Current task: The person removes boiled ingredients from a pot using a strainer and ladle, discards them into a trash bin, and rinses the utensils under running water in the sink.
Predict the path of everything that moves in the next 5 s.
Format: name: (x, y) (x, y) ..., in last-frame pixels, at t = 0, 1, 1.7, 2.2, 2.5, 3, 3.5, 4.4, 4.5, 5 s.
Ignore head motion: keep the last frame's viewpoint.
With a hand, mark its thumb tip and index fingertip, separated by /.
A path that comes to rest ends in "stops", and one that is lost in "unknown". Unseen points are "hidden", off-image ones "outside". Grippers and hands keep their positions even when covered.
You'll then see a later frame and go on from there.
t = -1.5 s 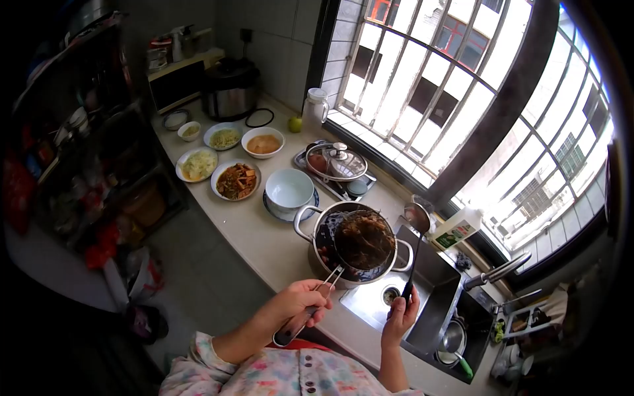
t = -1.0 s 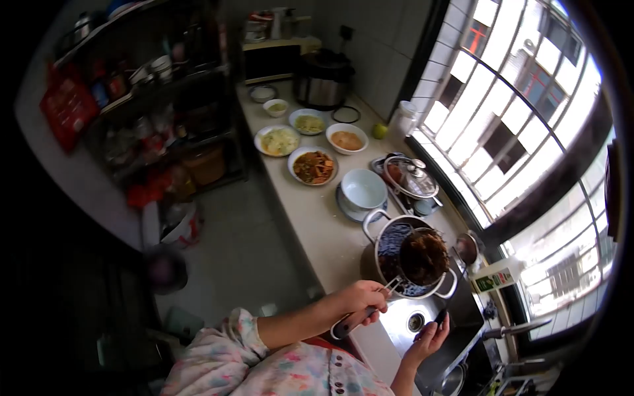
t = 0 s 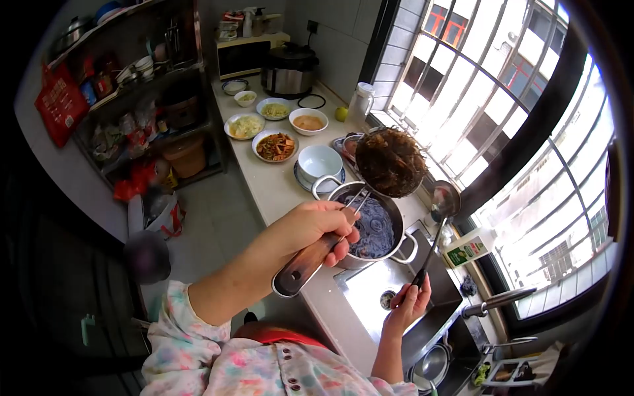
mesh strainer with wooden handle: (364, 192) (376, 217) (359, 220) (365, 216) (364, 217) (361, 216) (363, 211) (368, 211) (368, 211) (361, 217)
steel ladle with black handle: (435, 241) (391, 264) (392, 247) (388, 257) (388, 257) (388, 254) (395, 245) (414, 248) (415, 248) (426, 247)
clump of boiled brown herbs: (392, 161) (404, 194) (384, 198) (392, 193) (390, 194) (388, 191) (392, 185) (397, 186) (396, 188) (389, 193)
left hand: (350, 229)/(359, 220) (354, 240)/(364, 236) (342, 245)/(351, 241) (348, 242)/(356, 239) (347, 245)/(355, 240) (346, 245)/(353, 239) (348, 242)/(356, 235) (350, 241)/(358, 235) (350, 242)/(357, 236) (342, 245)/(351, 240)
right hand: (416, 285)/(423, 273) (397, 297)/(397, 279) (395, 289)/(400, 263) (406, 290)/(402, 271) (410, 288)/(402, 271) (410, 286)/(403, 268) (404, 290)/(404, 268) (421, 283)/(422, 268) (422, 282)/(424, 268) (431, 283)/(432, 270)

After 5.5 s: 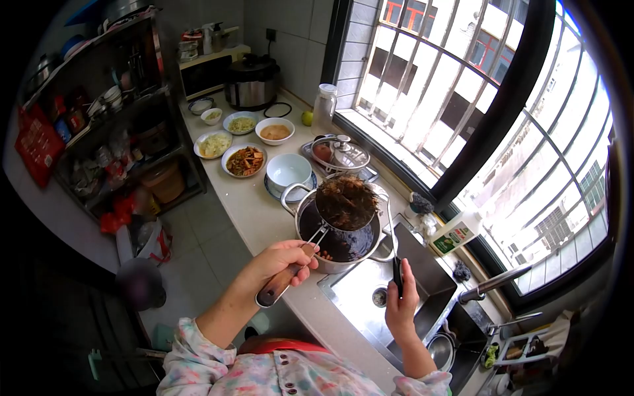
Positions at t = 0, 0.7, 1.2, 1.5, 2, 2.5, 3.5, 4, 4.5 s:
mesh strainer with wooden handle: (324, 229) (327, 234) (320, 240) (315, 244) (333, 219) (297, 257) (110, 286) (121, 288) (124, 285)
steel ladle with black handle: (392, 236) (380, 243) (378, 245) (377, 246) (403, 227) (364, 252) (119, 273) (127, 270) (127, 276)
clump of boiled brown herbs: (348, 201) (347, 206) (342, 209) (338, 211) (361, 180) (319, 219) (113, 279) (123, 281) (127, 272)
left hand: (305, 258)/(317, 251) (309, 261)/(321, 256) (305, 267)/(316, 261) (303, 270)/(314, 263) (317, 258)/(328, 247) (293, 280)/(302, 276) (114, 298)/(115, 295) (125, 291)/(127, 291) (128, 286)/(130, 289)
right hand: (394, 284)/(405, 262) (374, 296)/(386, 272) (372, 299)/(382, 276) (370, 300)/(380, 277) (394, 284)/(407, 260) (364, 303)/(372, 277) (131, 285)/(125, 276) (134, 277)/(131, 271) (132, 281)/(132, 276)

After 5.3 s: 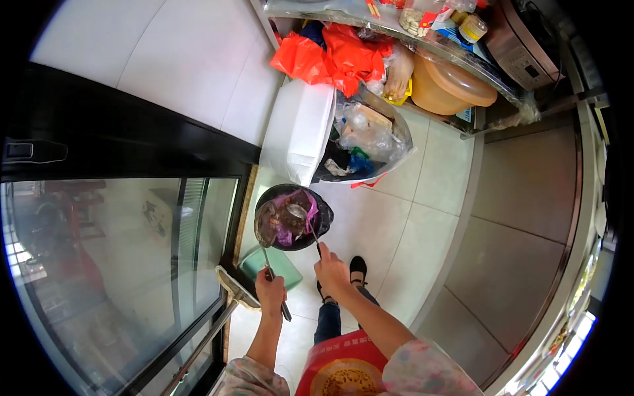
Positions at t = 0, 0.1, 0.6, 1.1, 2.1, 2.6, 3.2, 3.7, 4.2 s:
mesh strainer with wooden handle: (266, 248) (266, 249) (268, 247) (270, 245) (278, 246) (271, 246) (273, 243) (262, 253) (419, 359)
steel ladle with black handle: (312, 231) (308, 236) (296, 242) (303, 237) (295, 241) (303, 231) (300, 230) (313, 248) outside
left hand: (279, 278)/(274, 269) (279, 279)/(276, 270) (281, 272)/(279, 265) (287, 271)/(278, 262) (295, 268)/(283, 260) (285, 272)/(277, 263) (286, 267)/(281, 258) (276, 287)/(272, 278) outside/(371, 389)
right hand: (319, 263)/(322, 244) (318, 268)/(320, 249) (303, 269)/(307, 252) (305, 267)/(311, 252) (298, 264)/(302, 251) (308, 260)/(313, 242) (316, 267)/(311, 246) (331, 280)/(330, 260) outside

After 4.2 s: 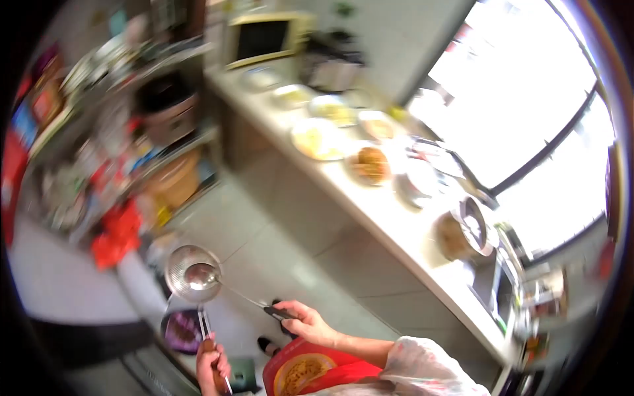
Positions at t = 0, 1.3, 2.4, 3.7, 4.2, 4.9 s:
mesh strainer with wooden handle: (199, 304) (485, 205) (484, 217) (482, 229) stops
steel ladle with black handle: (241, 295) (495, 230) (505, 233) (506, 230) (503, 230) (504, 243)
left hand: (214, 356)/(212, 338) (477, 220)/(478, 214) (481, 219)/(473, 221) (478, 234)/(474, 237) (482, 244)/(477, 244) (481, 247)/(477, 245)
right hand: (285, 322)/(276, 307) (497, 252)/(497, 240) (510, 236)/(506, 240) (513, 254)/(514, 245) (507, 252)/(510, 248) (509, 269)/(511, 257)

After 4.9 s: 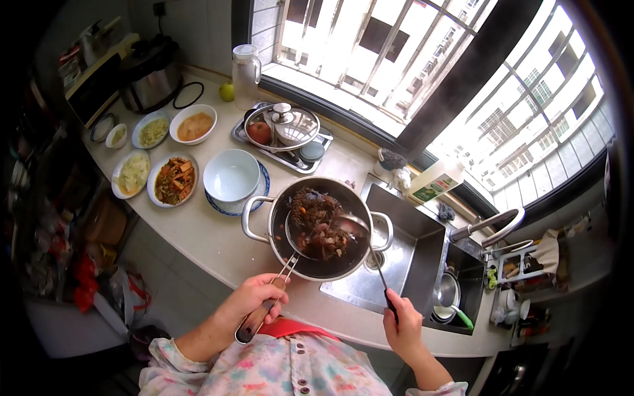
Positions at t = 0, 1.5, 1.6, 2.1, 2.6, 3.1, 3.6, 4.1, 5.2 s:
mesh strainer with wooden handle: (294, 257) (290, 253) (290, 253) (290, 252) (289, 251) (292, 248) (296, 250) (307, 240) (294, 237)
steel ladle with black handle: (377, 263) (357, 258) (352, 258) (353, 267) (338, 262) (370, 262) (376, 248) (400, 246) (319, 260)
heap of boiled herbs and root slices: (318, 223) (311, 211) (311, 210) (311, 214) (312, 212) (316, 216) (327, 216) (346, 199) (329, 199)
left hand: (281, 293)/(289, 282) (279, 287)/(287, 276) (279, 287)/(287, 276) (280, 286)/(288, 275) (279, 283)/(286, 274) (278, 284)/(287, 275) (271, 294)/(284, 280) (270, 290)/(288, 274) (261, 287)/(277, 272)
right hand: (388, 312)/(389, 294) (374, 304)/(373, 286) (368, 304)/(367, 286) (369, 318)/(369, 299) (362, 311)/(358, 294) (384, 312)/(385, 294) (383, 301)/(387, 283) (402, 297)/(410, 284) (335, 275)/(333, 265)

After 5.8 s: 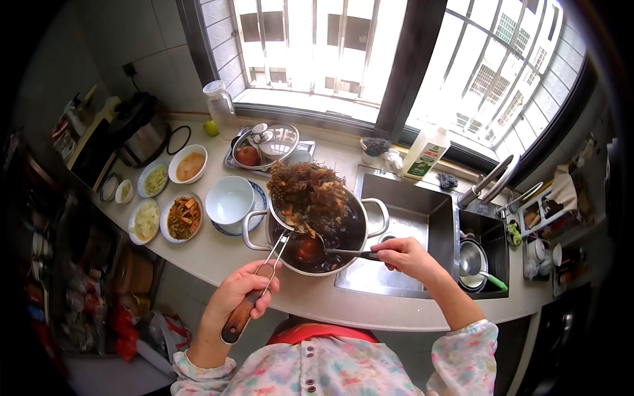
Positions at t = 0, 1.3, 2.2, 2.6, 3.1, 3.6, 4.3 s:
mesh strainer with wooden handle: (286, 235) (285, 254) (282, 256) (279, 250) (278, 243) (277, 237) (284, 233)
steel ladle with black handle: (340, 251) (379, 219) (377, 220) (349, 226) (350, 248) (337, 251) (351, 237)
heap of boiled herbs and root slices: (308, 195) (312, 216) (305, 218) (302, 206) (297, 201) (297, 197) (304, 195)
left hand: (264, 280)/(278, 266) (262, 300)/(276, 286) (261, 302)/(277, 287) (256, 298)/(272, 282) (256, 292)/(272, 277) (256, 285)/(271, 271) (260, 279)/(276, 266)
right hand: (379, 254)/(372, 252) (415, 241)/(409, 233) (401, 254)/(398, 239) (367, 246)/(357, 230) (372, 248)/(366, 245) (377, 244)/(370, 243) (392, 246)/(384, 239)

